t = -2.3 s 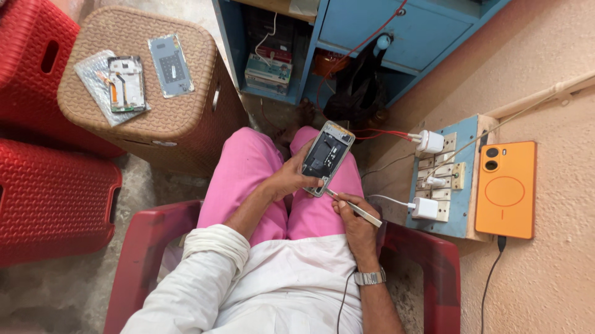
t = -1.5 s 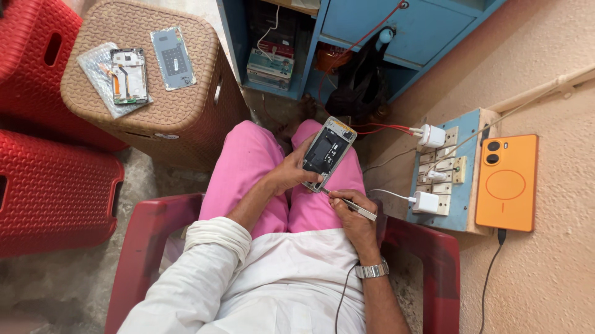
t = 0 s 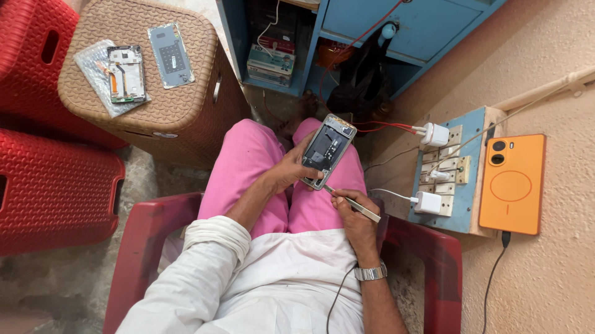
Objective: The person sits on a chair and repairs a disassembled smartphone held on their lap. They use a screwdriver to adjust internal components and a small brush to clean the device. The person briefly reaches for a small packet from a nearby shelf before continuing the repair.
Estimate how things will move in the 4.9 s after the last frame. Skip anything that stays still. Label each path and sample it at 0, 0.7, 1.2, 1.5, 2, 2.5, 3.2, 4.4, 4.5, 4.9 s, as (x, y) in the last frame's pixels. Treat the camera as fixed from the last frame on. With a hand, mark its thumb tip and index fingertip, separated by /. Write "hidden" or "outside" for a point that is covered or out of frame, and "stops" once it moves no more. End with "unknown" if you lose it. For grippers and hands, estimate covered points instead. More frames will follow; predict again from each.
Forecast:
opened gray smartphone frame: (326, 151) (325, 151) (325, 151) (325, 151) (325, 151) (325, 151) (325, 151) (323, 143) (316, 135) (317, 138)
flat metal tweezers: (352, 203) (350, 204) (352, 203) (349, 204) (352, 205) (349, 204) (353, 201) (380, 196) (380, 192) (361, 187)
left hand: (320, 179)/(318, 132) (321, 179)/(315, 130) (322, 179)/(316, 128) (321, 179)/(315, 129) (321, 180)/(315, 130) (320, 180)/(315, 128) (321, 177)/(320, 130) (324, 171)/(311, 122) (324, 165)/(308, 125) (329, 169)/(309, 130)
right hand: (339, 198)/(336, 192) (337, 196)/(336, 189) (339, 196)/(337, 189) (337, 197)/(334, 192) (337, 198)/(335, 191) (336, 198)/(333, 192) (341, 195)/(338, 186) (382, 185)/(367, 184) (380, 181)/(363, 181) (333, 186)/(330, 181)

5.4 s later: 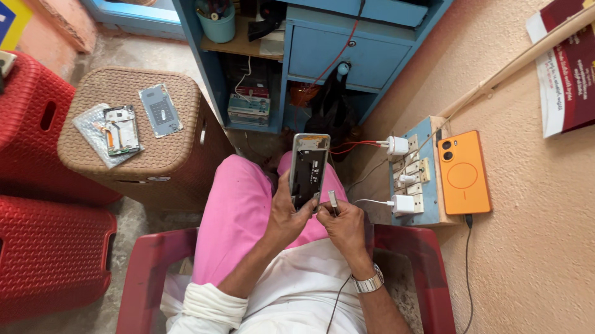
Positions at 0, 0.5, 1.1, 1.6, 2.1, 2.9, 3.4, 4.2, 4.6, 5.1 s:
opened gray smartphone frame: (309, 172) (297, 168) (312, 170) (310, 168) (298, 174) (301, 171) (301, 169) (306, 172) stops
flat metal tweezers: (334, 204) (341, 197) (331, 200) (326, 200) (321, 200) (337, 200) (346, 196) (329, 203) stops
left hand: (315, 199)/(297, 166) (309, 193)/(289, 162) (320, 193)/(305, 165) (280, 168)/(265, 146) (311, 196)/(307, 187) (314, 193)/(306, 182) (314, 189)/(307, 178) (315, 189)/(304, 171) stops
right hand: (320, 209)/(320, 211) (319, 204)/(315, 207) (319, 196)/(326, 198) (319, 174)/(323, 176) (315, 205)/(322, 206) (329, 203)/(331, 208) (334, 197)/(333, 196) (315, 206)/(318, 197) (315, 207)/(316, 201) (315, 207)/(317, 203)

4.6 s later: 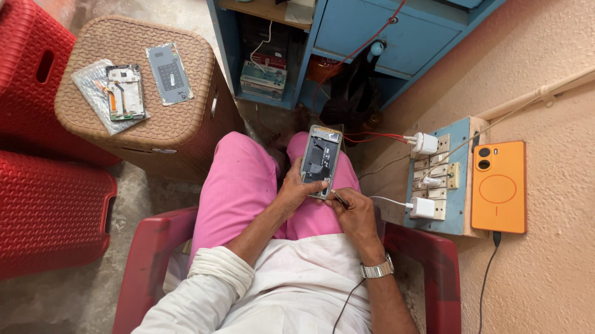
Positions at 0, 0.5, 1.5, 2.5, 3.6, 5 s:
flat metal tweezers: (340, 199) (339, 200) (344, 199) (336, 200) (319, 210) (393, 201)
right hand: (327, 201)/(329, 196) (327, 201)/(329, 197) (326, 203)/(331, 195) (324, 201)/(330, 195) (325, 207)/(323, 203) (396, 181)/(377, 180)

